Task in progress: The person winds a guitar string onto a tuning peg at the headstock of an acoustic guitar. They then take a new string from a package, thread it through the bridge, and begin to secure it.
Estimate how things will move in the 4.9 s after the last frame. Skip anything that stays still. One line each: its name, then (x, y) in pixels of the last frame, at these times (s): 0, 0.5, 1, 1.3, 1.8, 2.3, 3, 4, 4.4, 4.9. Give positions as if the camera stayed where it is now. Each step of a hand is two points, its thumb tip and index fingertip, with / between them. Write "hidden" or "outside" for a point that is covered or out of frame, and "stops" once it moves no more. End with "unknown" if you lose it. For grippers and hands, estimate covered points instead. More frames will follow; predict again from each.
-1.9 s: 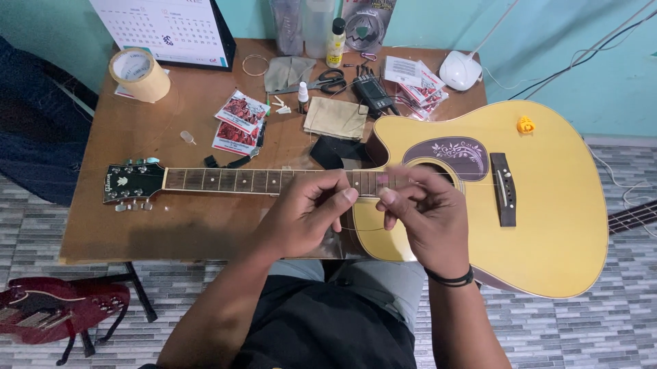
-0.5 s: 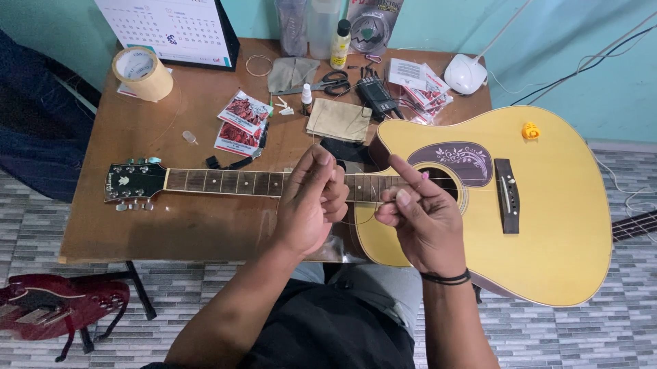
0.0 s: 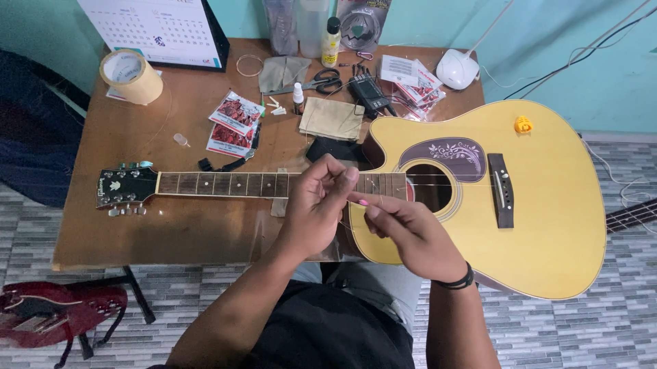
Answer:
thin metal guitar string: (355, 201) (350, 199) (327, 183) (295, 162) (315, 164) (437, 258) (470, 254) (439, 168) (441, 167) (430, 172)
left hand: (352, 170)/(349, 186) (283, 144)/(300, 148) (197, 121)/(216, 121) (111, 89)/(131, 105) (194, 112)/(147, 104) (419, 256)/(463, 197) (452, 256)/(463, 245) (341, 143)/(337, 177) (349, 144)/(343, 176) (349, 146)/(340, 179)
right hand: (375, 212)/(348, 199) (393, 205)/(387, 184) (400, 244)/(398, 221) (423, 223)/(418, 214) (451, 202)/(434, 204) (473, 281)/(458, 263) (493, 267)/(504, 263) (546, 171)/(550, 172) (541, 171)/(545, 170) (525, 182)/(529, 180)

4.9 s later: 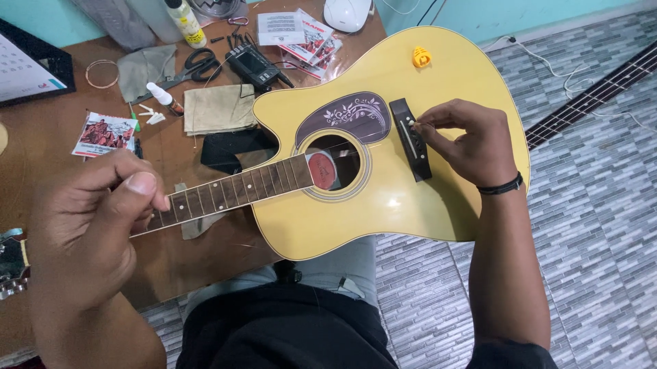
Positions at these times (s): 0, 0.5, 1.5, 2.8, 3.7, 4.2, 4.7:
thin metal guitar string: (293, 157) (283, 154) (289, 158) (249, 163) (117, 202) (178, 191) (161, 198)
left hand: (145, 171)/(163, 210) (117, 166)/(143, 203) (143, 173)/(164, 202) (108, 185)/(104, 197) outside (169, 198)/(170, 196) (162, 204)/(161, 201)
right hand: (418, 127)/(421, 124) (414, 119)/(418, 117) (407, 132)/(423, 124) (382, 136)/(385, 131) (210, 191)/(216, 185) (182, 191)/(188, 185) (174, 122)/(171, 119)

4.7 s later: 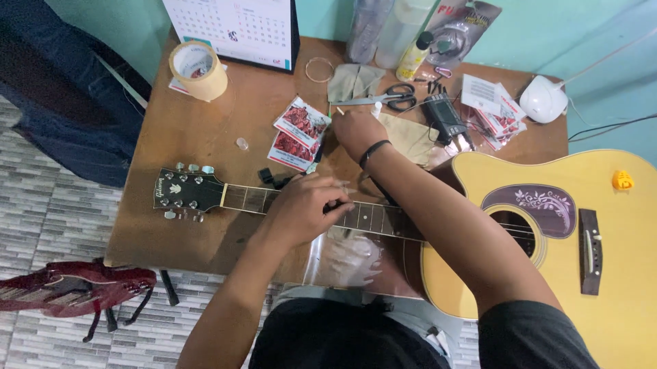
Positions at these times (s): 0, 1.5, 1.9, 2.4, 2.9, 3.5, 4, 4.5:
thin metal guitar string: (351, 201) (470, 222) (580, 251) (593, 248) (582, 242) stops
white bridge pin: (340, 111) (552, 208) outside (651, 261) (621, 252) (613, 245) (619, 246) (610, 247)
left hand: (351, 207)/(348, 203) (459, 267)/(460, 215) (586, 316)/(563, 250) (590, 248)/(578, 244) (576, 241)/(564, 238) stops
right hand: (349, 129)/(346, 125) (557, 226)/(562, 191) outside outside (631, 253)/(635, 247) (619, 248)/(625, 244) (619, 254)/(617, 244) (618, 268)/(609, 250)

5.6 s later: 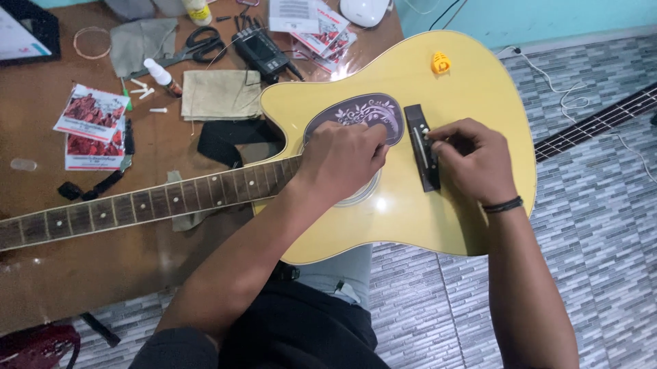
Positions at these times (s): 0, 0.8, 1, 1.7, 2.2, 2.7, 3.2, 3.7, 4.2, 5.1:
thin metal guitar string: (389, 144) hidden hidden hidden (293, 161) (398, 150) (402, 150) (407, 149) (402, 146) (403, 144)
white bridge pin: (159, 110) (157, 113) (167, 112) (243, 107) (464, 145) (481, 151) (453, 143) (433, 144) (427, 139) (427, 140)
left hand: (384, 144)/(373, 152) (177, 182)/(174, 185) (160, 187)/(157, 188) (162, 148)/(159, 163) (280, 148)/(280, 142) (388, 158)/(391, 149) (393, 152)/(390, 154) (394, 147)/(389, 157) (389, 145)/(384, 159) (389, 145)/(383, 161)
right hand: (438, 144)/(432, 136) (176, 109)/(177, 106) (172, 106)/(176, 109) (256, 106)/(261, 109) (465, 149)/(469, 142) (484, 147)/(482, 141) (451, 143)/(455, 130) (436, 145)/(439, 137) (436, 147)/(429, 138) (432, 143)/(433, 136)

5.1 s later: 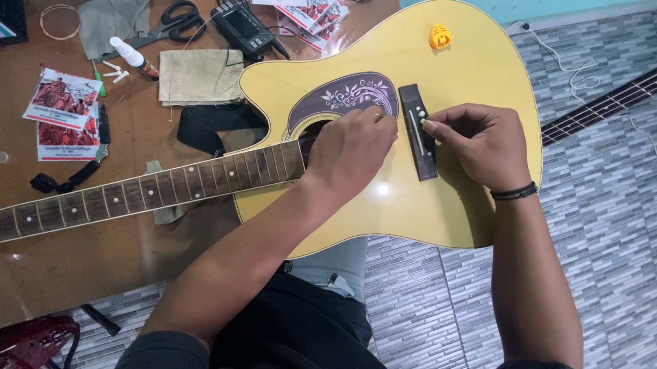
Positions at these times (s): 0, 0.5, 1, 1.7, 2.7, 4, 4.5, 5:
thin metal guitar string: (397, 127) (398, 127) (399, 126) (397, 129) (394, 130) (393, 130) (373, 133) (320, 151)
left hand: (382, 128)/(376, 145) (386, 127)/(378, 143) (385, 125)/(379, 143) (378, 127)/(375, 143) (374, 127)/(370, 143) (379, 130)/(370, 146) (358, 137)/(350, 151) (312, 152)/(309, 152)

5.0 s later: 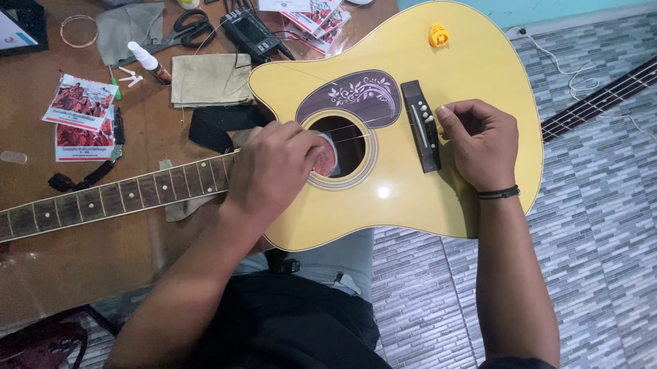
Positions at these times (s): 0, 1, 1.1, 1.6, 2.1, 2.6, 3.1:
left hand: (319, 145)/(316, 146) (319, 146)/(315, 145) (322, 145)/(319, 144) (325, 134)/(323, 122) (326, 144)/(324, 120) stops
right hand: (441, 109)/(442, 113) (436, 115)/(438, 113) (435, 113)/(437, 113) (363, 145)/(362, 128) (352, 148)/(349, 120) (345, 149)/(343, 116) (347, 148)/(342, 115)

